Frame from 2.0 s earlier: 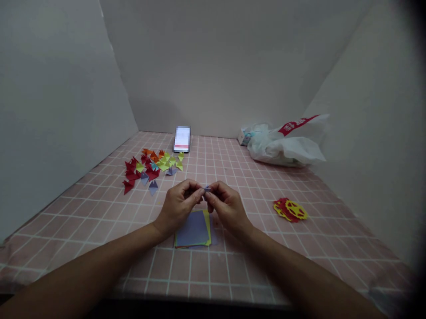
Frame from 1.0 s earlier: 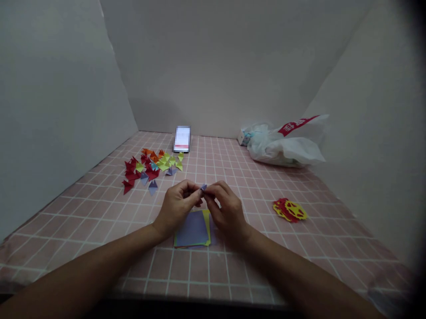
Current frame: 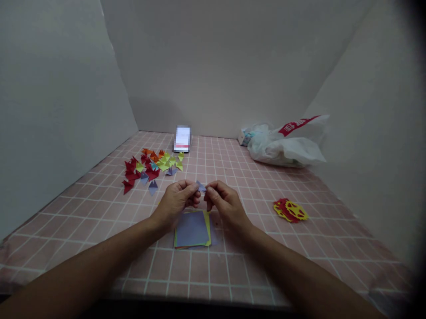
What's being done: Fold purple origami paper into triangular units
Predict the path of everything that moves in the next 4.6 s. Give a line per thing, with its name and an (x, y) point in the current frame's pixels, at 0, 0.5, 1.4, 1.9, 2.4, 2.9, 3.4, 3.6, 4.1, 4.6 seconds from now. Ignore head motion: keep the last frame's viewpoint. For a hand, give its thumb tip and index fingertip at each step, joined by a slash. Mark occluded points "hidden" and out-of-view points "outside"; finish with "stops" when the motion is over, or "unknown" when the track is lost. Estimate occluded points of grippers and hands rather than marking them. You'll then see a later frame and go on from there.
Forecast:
left hand: (202, 185)/(198, 191) (205, 188)/(200, 195) (207, 191)/(204, 193) (208, 191)/(204, 194) (208, 192)/(204, 197) (207, 193)/(201, 197) (207, 193)/(202, 196) (206, 189)/(203, 195) (209, 194)/(203, 198) (208, 195)/(202, 200)

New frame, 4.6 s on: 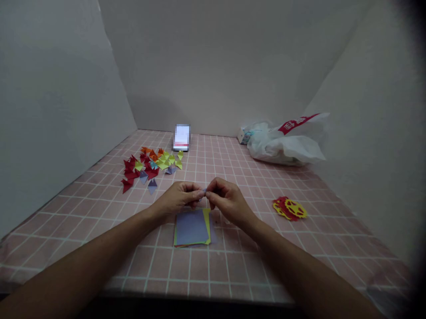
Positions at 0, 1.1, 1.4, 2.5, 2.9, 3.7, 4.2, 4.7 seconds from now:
left hand: (208, 194)/(201, 199) (206, 194)/(202, 193) (207, 196)/(202, 196) (207, 195)/(202, 198) (206, 192)/(202, 195) (202, 187)/(200, 191) (205, 190)/(201, 190) (206, 190)/(203, 187)

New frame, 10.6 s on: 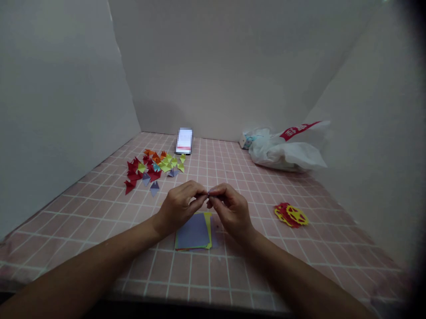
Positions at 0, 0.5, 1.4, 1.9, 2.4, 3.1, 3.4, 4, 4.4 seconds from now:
left hand: (206, 195)/(207, 196) (204, 195)/(205, 198) (203, 195)/(203, 193) (207, 194)/(206, 196) (207, 194)/(206, 194) (207, 195)/(204, 199) (208, 196)/(206, 193) (202, 181)/(203, 187) (206, 188)/(204, 192)
right hand: (211, 197)/(211, 197) (209, 197)/(213, 197) (208, 195)/(214, 192) (209, 196)/(213, 188) (209, 193)/(212, 195) stops

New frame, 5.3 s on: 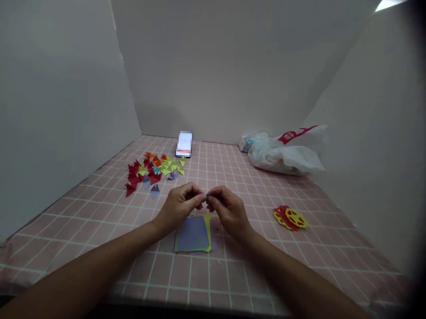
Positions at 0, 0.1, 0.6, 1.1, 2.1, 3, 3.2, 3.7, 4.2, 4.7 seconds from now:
left hand: (207, 197)/(204, 200) (206, 193)/(202, 198) (207, 197)/(201, 205) (209, 201)/(203, 209) (205, 192)/(201, 198) (207, 195)/(204, 190) (206, 195)/(200, 193) (205, 196)/(205, 195) (208, 201)/(205, 199) (206, 198)/(204, 194)
right hand: (208, 197)/(208, 200) (207, 197)/(207, 200) (205, 203)/(209, 213) (206, 196)/(211, 207) (207, 194)/(205, 198) (211, 193)/(209, 203) (212, 192)/(209, 203) (209, 194)/(208, 201) (208, 200)/(209, 206) (207, 200)/(208, 206)

